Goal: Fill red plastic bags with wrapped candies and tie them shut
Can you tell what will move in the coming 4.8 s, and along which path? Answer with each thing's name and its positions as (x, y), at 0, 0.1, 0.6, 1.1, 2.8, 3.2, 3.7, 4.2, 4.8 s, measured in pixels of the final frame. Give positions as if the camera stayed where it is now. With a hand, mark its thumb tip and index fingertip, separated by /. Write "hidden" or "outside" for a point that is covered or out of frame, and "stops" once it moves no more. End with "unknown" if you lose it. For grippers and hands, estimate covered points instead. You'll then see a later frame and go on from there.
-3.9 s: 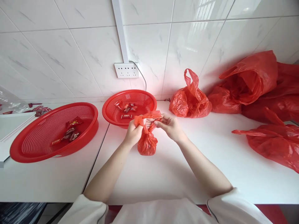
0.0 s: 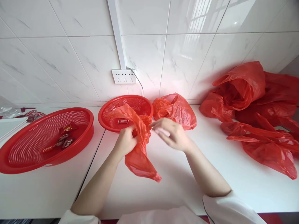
red plastic bag with handles: hidden (138, 141) (141, 143) (152, 149) (151, 153) (153, 155) (148, 158) (149, 155) (148, 159)
right hand: (157, 132)/(154, 132) (148, 144)/(145, 143) (146, 153)/(143, 156) (167, 143)/(161, 133) unknown

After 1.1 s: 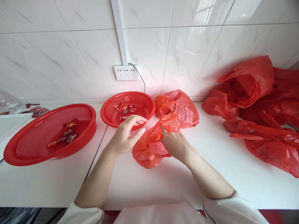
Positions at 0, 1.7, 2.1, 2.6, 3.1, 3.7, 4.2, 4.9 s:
red plastic bag with handles: (153, 144) (152, 149) (154, 151) (149, 154) (151, 151) (149, 154) stops
small round red basket: (128, 110) (128, 110) (128, 110) (128, 110) (128, 110) (128, 108) (135, 103) (137, 104)
left hand: (145, 130)/(147, 125) (143, 158)/(146, 143) (147, 149)/(146, 149) (141, 141)/(144, 142) (142, 158)/(144, 142) (129, 129)/(132, 126) (134, 136)/(137, 134) (135, 136)/(138, 132)

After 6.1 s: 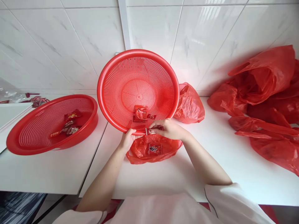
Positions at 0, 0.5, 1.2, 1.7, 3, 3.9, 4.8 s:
small round red basket: (138, 93) (149, 94) (142, 93) (152, 96) (144, 97) (145, 93) (140, 93)
small red and white wrapped candy: (150, 131) (154, 140) (154, 140) hidden hidden hidden hidden
red and gold candy packet: (141, 113) (141, 113) (141, 113) (147, 126) (152, 128) (163, 143) (163, 143)
right hand: (154, 131)/(150, 131) (152, 130)/(150, 122) (155, 130)/(152, 128) (148, 137)/(145, 119) (155, 120)/(153, 120) (153, 126)/(149, 120) (152, 129)/(145, 128)

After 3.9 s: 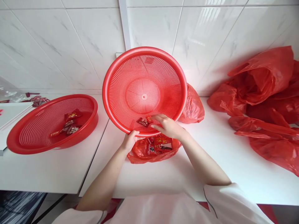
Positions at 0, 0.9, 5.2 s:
small round red basket: (145, 93) (141, 93) (125, 103)
left hand: (140, 131)/(143, 125) (138, 130)/(143, 125) (121, 125)/(110, 121)
right hand: (153, 126)/(149, 120) (152, 129)/(145, 127) (151, 107)/(146, 108)

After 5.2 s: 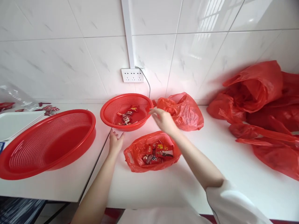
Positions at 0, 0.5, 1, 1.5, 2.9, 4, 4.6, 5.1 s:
red plastic bag with handles: (153, 152) (160, 147) (165, 130) (159, 138) (154, 143) (175, 143) (237, 147) (255, 149)
bundle of red plastic bags: (182, 112) (182, 112) (182, 112) (182, 112) (182, 112) (182, 112) (182, 112) (187, 109)
left hand: (125, 132)/(115, 128) (130, 142)/(128, 143) (155, 119)/(144, 89) (161, 119)/(164, 125) (156, 123)/(163, 123) (157, 135)/(157, 122) (156, 132)/(156, 125) (156, 133)/(157, 126)
right hand: (153, 115)/(148, 115) (186, 128)/(185, 128) (186, 102)/(179, 100) (168, 121)/(162, 116) (162, 119)/(155, 116) (180, 130)/(178, 121) (249, 139)/(239, 136) (172, 100)/(169, 97)

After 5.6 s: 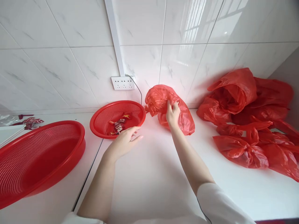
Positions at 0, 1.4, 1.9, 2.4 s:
empty red plastic bag: (164, 106) (143, 131) (157, 152) (156, 154)
bundle of red plastic bags: (177, 114) (176, 121) stops
left hand: (143, 138)/(143, 129) (132, 121)/(136, 120) (140, 145)/(140, 144) (153, 180)/(160, 177)
right hand: (168, 104)/(162, 106) (160, 122)/(156, 120) (170, 132)/(168, 131) (164, 170)/(158, 154)

